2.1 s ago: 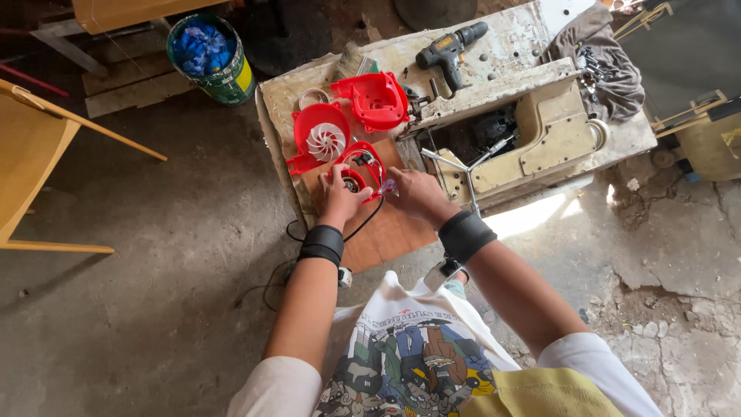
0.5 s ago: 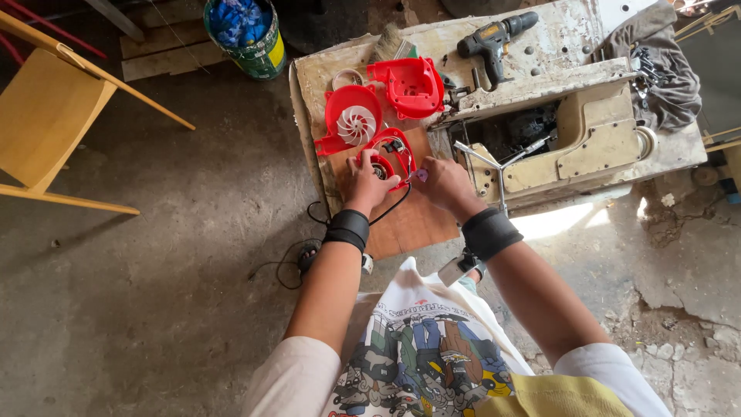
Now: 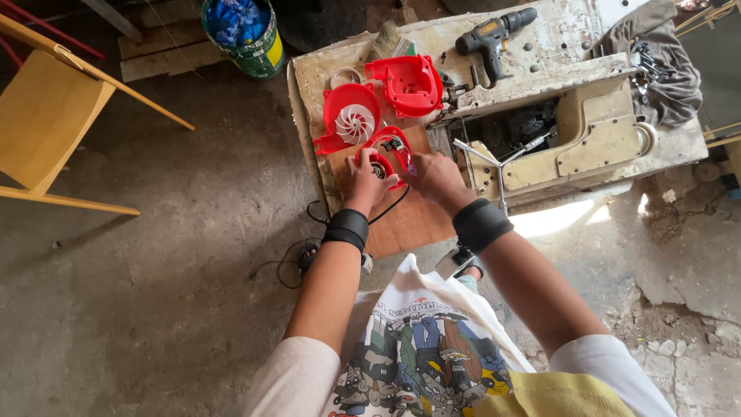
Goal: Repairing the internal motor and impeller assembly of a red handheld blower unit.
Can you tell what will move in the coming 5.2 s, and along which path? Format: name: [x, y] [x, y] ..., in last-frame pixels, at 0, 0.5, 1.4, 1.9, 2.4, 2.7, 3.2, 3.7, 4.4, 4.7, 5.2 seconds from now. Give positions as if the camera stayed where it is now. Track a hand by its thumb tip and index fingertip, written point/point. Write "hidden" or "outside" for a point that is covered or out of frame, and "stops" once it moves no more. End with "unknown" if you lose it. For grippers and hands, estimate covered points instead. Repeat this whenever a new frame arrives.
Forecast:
small screwdriver with pink-purple handle: [411, 169] [419, 171] [414, 171] [416, 169] [418, 168] [415, 168] [413, 167] [425, 163] [420, 167] [414, 168] [415, 163]
right hand: [402, 176]/[417, 173] [411, 176]/[421, 171] [399, 173]/[423, 176] [410, 176]/[413, 165] [407, 173]/[421, 169] [401, 171]/[423, 174] [398, 174]/[415, 168] [418, 164]/[424, 160] [407, 172]/[421, 169] [400, 170]/[422, 169] [410, 172]/[413, 161]

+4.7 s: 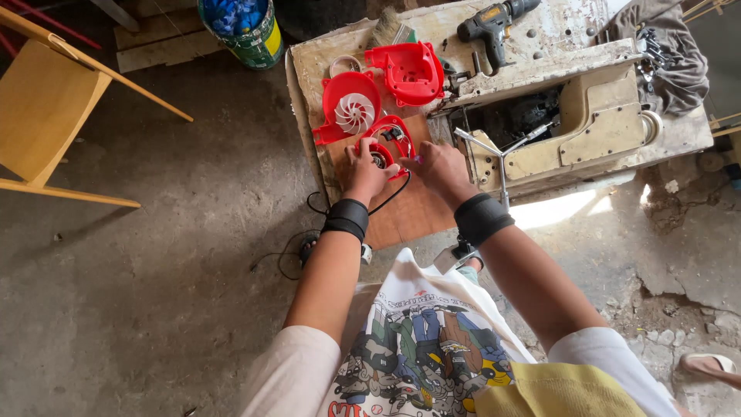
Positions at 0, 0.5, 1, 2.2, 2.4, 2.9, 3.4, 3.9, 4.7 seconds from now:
right hand: [401, 162]/[424, 161] [412, 164]/[414, 152] [412, 161]/[424, 155] [411, 165]/[423, 157] [409, 165]/[423, 156] [410, 170]/[407, 161] [410, 167]/[419, 156] stops

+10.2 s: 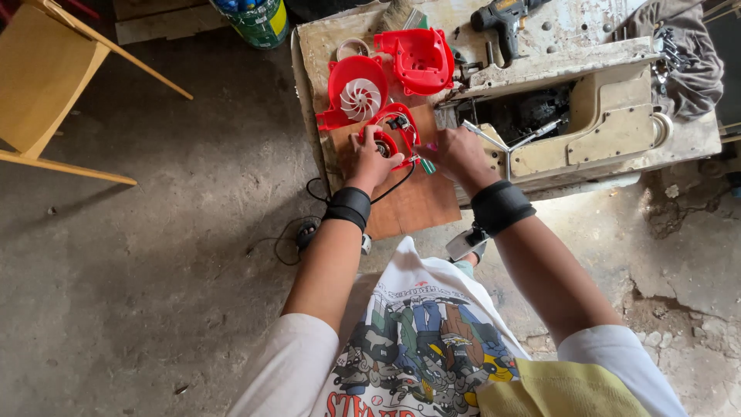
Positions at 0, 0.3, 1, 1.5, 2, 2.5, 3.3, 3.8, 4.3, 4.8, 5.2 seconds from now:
small screwdriver with pink-purple handle: [431, 147] [423, 149] [433, 145] [426, 141] [438, 144] [432, 153] [435, 148] [434, 141] [429, 146] [430, 146] [415, 156]
right hand: [418, 150]/[437, 152] [428, 154]/[421, 148] [425, 149]/[436, 147] [427, 152]/[422, 141] [428, 144]/[438, 143] [432, 151]/[434, 152] [427, 145]/[434, 153] [426, 143]/[428, 136] [423, 148]/[423, 140] [423, 151]/[424, 142] [419, 159]/[414, 152]

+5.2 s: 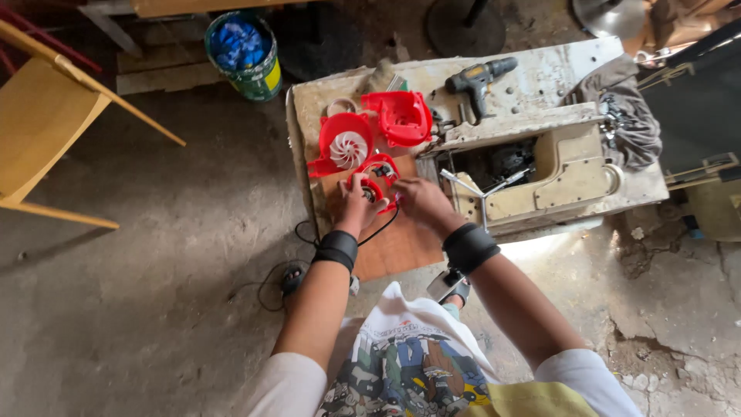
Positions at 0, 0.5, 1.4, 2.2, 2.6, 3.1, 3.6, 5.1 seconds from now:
right hand: [399, 200]/[395, 193] [395, 200]/[393, 187] [395, 198]/[394, 187] [402, 203]/[392, 189] [397, 197]/[397, 186] [394, 202]/[391, 191] [403, 202]/[395, 187] [390, 205]/[404, 206]

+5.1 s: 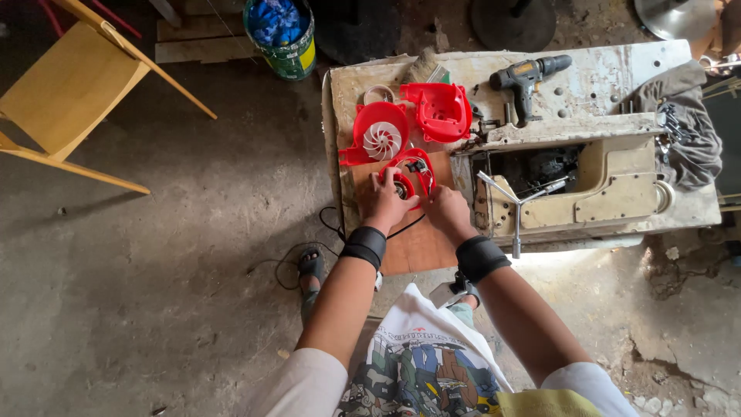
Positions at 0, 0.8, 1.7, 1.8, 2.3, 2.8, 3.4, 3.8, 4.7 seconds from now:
right hand: [419, 200]/[433, 202] [446, 167]/[451, 166] [450, 202]/[453, 202] [451, 207]/[451, 207] [447, 234]/[442, 229] [449, 231]/[446, 229] [447, 232]/[445, 229] [448, 230]/[445, 227] [382, 93]/[385, 91]

